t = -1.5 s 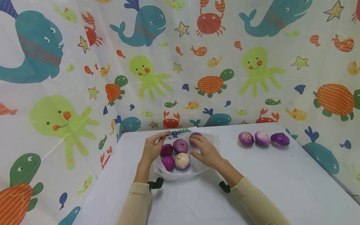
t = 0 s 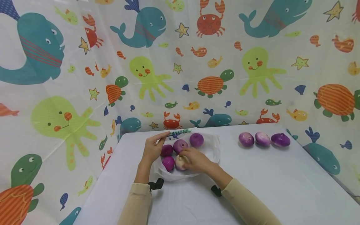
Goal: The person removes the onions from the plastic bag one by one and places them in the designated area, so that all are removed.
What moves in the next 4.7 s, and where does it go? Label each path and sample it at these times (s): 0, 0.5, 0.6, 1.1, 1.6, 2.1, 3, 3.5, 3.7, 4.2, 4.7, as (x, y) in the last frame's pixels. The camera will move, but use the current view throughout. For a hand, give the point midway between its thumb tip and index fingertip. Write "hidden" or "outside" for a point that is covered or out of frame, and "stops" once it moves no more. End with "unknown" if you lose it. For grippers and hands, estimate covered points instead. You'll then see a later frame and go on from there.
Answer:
pale white-topped onion: (182, 162) (183, 162) (183, 161) (185, 155) (189, 147) (193, 140) (206, 131) (212, 130) (214, 130) (218, 129) (220, 130)
right hand: (177, 163) (179, 164) (178, 163) (181, 156) (184, 150) (189, 142) (202, 131) (207, 130) (209, 129) (214, 127) (216, 128)

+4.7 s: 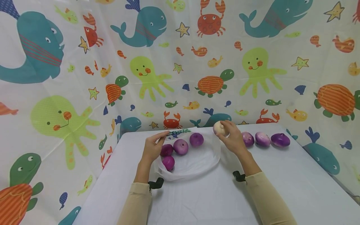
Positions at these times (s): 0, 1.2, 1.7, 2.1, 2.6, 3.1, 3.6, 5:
pale white-topped onion: (220, 129) (226, 132) (227, 133) (227, 135) (227, 137) (227, 138) stops
right hand: (216, 128) (221, 130) (222, 132) (223, 133) (222, 136) (223, 137) stops

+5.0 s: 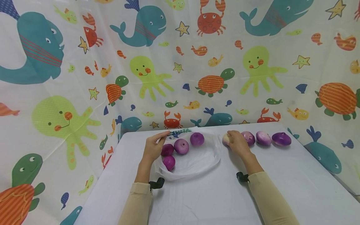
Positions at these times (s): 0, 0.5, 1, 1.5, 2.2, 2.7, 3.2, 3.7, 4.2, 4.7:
right hand: (226, 138) (224, 133) (219, 129) (213, 129) (206, 132) (201, 136) (195, 142) (192, 144) stops

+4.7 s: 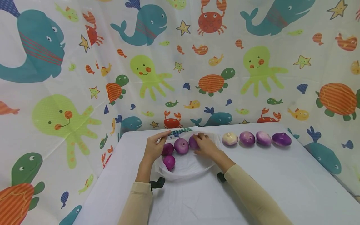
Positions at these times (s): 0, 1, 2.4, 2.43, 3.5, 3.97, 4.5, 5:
purple onion: (196, 142) (195, 145) (197, 145) (197, 145) (198, 143) (199, 142) (203, 137) (209, 133)
right hand: (191, 144) (190, 147) (192, 147) (192, 147) (194, 144) (194, 143) (196, 137) (203, 133)

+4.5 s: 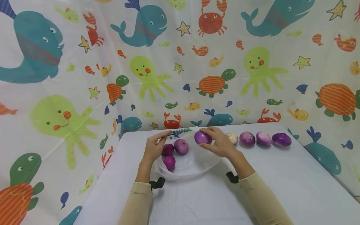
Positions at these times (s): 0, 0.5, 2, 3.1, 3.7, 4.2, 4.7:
purple onion: (203, 137) (209, 133) (224, 127) (242, 125) (250, 124) (259, 125) (265, 126)
right hand: (196, 138) (203, 133) (218, 126) (238, 122) (246, 121) (255, 121) (262, 122)

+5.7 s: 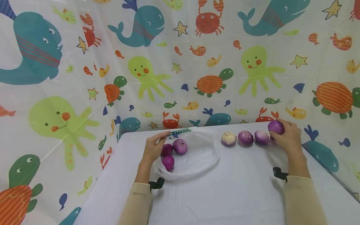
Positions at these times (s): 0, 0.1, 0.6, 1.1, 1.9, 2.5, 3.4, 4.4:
purple onion: (276, 128) (278, 129) (284, 130) (284, 132) (285, 137) (285, 139) (290, 147) (290, 151)
right hand: (273, 125) (275, 125) (283, 128) (283, 129) (283, 134) (283, 136) (288, 145) (287, 148)

